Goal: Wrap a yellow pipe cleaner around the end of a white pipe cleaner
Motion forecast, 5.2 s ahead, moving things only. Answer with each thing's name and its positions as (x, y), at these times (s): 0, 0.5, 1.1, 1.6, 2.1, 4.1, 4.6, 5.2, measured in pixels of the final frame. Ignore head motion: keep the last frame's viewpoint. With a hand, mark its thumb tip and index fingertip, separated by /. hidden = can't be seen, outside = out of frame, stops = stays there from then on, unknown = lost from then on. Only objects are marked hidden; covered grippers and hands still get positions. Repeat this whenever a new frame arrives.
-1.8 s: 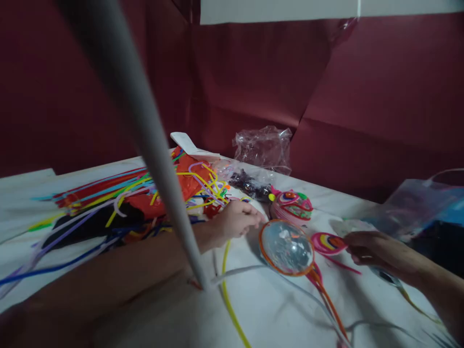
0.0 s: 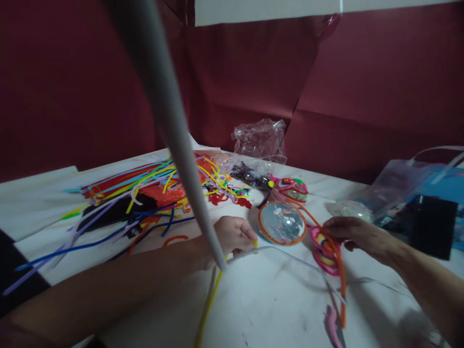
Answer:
yellow pipe cleaner: (217, 283) (216, 289) (226, 290) (249, 295) (283, 256) hidden (242, 304) (289, 260)
pink coiled pipe cleaner piece: (326, 249) (328, 262) (330, 239) stops
left hand: (257, 246)/(255, 241) (259, 247)/(256, 244) (276, 261)/(267, 252) (299, 259)/(296, 251) (292, 262)/(298, 266) (299, 311)/(289, 308) (302, 266)/(284, 269) (299, 262)/(283, 266)
right hand: (319, 231)/(323, 237) (315, 249)/(324, 255) (329, 223)/(331, 237) (297, 245)/(300, 266) (296, 255)/(299, 277) (300, 302)/(294, 312) (284, 268)/(293, 277) (287, 261)/(292, 275)

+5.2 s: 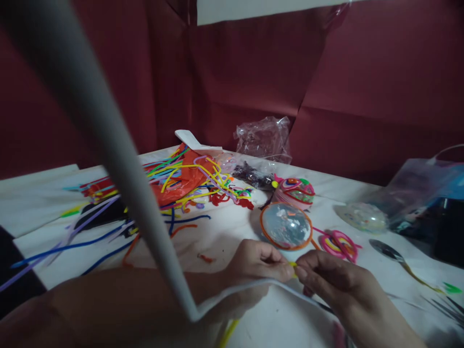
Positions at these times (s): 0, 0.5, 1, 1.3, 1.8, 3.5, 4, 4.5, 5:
yellow pipe cleaner: (292, 267) (289, 288) (243, 316) (246, 312) (294, 275) (295, 284) (289, 259) (297, 278) (292, 263)
left hand: (303, 270)/(285, 273) (311, 277)/(285, 288) (303, 285)/(285, 287) (299, 269)/(291, 272) (296, 288)/(291, 287) (299, 303)/(290, 298) (294, 264)/(282, 265) (298, 284)/(289, 287) (291, 264)/(282, 270)
right hand: (289, 268)/(296, 284) (292, 281)/(296, 297) (296, 279)/(296, 292) (296, 263)/(296, 281) (292, 286)/(298, 298) (290, 291)/(301, 307) (285, 263)/(293, 281) (287, 278)/(301, 295) (283, 265)/(293, 278)

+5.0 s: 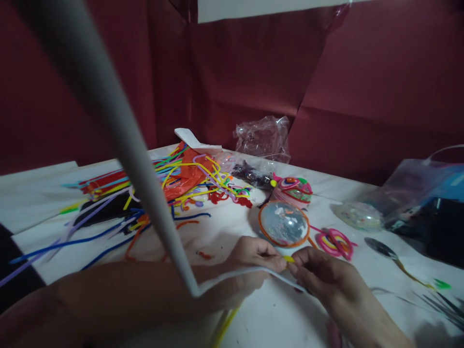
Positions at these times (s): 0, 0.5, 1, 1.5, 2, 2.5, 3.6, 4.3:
yellow pipe cleaner: (289, 259) (294, 307) (292, 279) (286, 256) (291, 290) (288, 261) (288, 260) (288, 255)
left hand: (288, 260)/(279, 266) (296, 304)/(290, 302) (308, 304)/(286, 294) (293, 261)/(281, 263) (291, 304)/(283, 300) (304, 268)/(282, 271) (302, 274)/(287, 275) unknown
right hand: (280, 261)/(290, 273) (291, 295)/(295, 298) (286, 286)/(298, 300) (282, 259)/(287, 275) (288, 294)/(295, 304) (284, 264)/(292, 278) (287, 261)/(296, 281) (285, 261)/(292, 273)

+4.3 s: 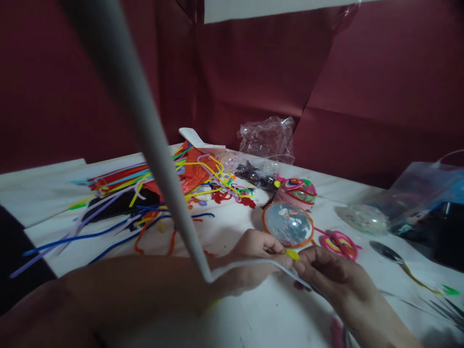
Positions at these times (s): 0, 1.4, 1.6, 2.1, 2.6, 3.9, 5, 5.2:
yellow pipe cleaner: (292, 254) (295, 261) (298, 273) (295, 255) (295, 282) (296, 256) (294, 288) (294, 274)
right hand: (289, 260)/(296, 273) (294, 263)/(305, 295) (295, 269)/(315, 304) (304, 260)/(309, 283) (290, 291)/(305, 306) (299, 261)/(301, 279) (290, 286)/(309, 309) (292, 277)/(304, 300)

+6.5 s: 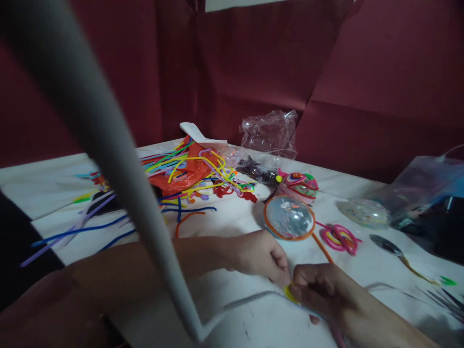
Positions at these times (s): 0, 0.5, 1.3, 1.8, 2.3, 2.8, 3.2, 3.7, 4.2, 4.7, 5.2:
yellow pipe cleaner: (291, 293) (298, 254) (296, 253) (295, 300) (295, 253) (295, 269) (293, 255) (294, 283) (294, 260) (295, 257) (296, 254)
left hand: (293, 288)/(286, 283) (320, 269)/(289, 264) (310, 270)/(287, 267) (299, 305)/(285, 295) (305, 266)/(288, 264) (304, 290)/(291, 281) (305, 273)/(285, 269) (316, 312)/(286, 292) (316, 276)/(289, 272) (313, 314)/(289, 302) (314, 268)/(295, 272)
right hand: (286, 280)/(307, 304) (300, 248)/(308, 278) (301, 255)/(304, 282) (289, 287)/(309, 309) (299, 252)/(300, 273) (290, 262)/(305, 292) (295, 252)/(301, 277) (288, 279)/(297, 296) (294, 252)/(304, 279) (292, 284)/(300, 299) (298, 252)/(297, 272)

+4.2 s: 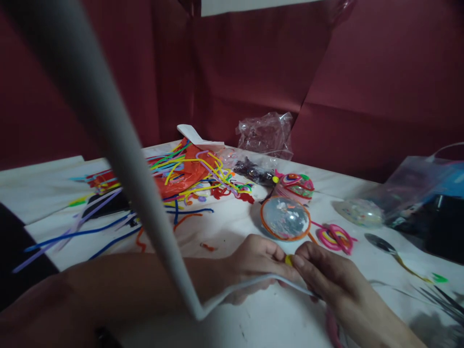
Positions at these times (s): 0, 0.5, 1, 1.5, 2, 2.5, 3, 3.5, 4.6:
yellow pipe cleaner: (289, 260) (290, 257) (291, 255) (290, 289) (290, 268) (291, 252) (291, 267) (291, 248) (293, 258)
left hand: (311, 276)/(285, 272) (309, 314)/(286, 302) (309, 268)/(290, 272) (316, 323)/(281, 298) (320, 293)/(288, 286) (307, 266)/(286, 267) (317, 293)/(287, 283) (300, 265)/(287, 264) (305, 279)/(287, 274)
right hand: (289, 253)/(300, 279) (288, 284)/(297, 299) (293, 252)/(293, 273) (287, 287)/(295, 300) (290, 263)/(298, 289) (288, 264)/(293, 275) (291, 265)/(306, 295) (295, 251)/(301, 272) (297, 253)/(302, 279)

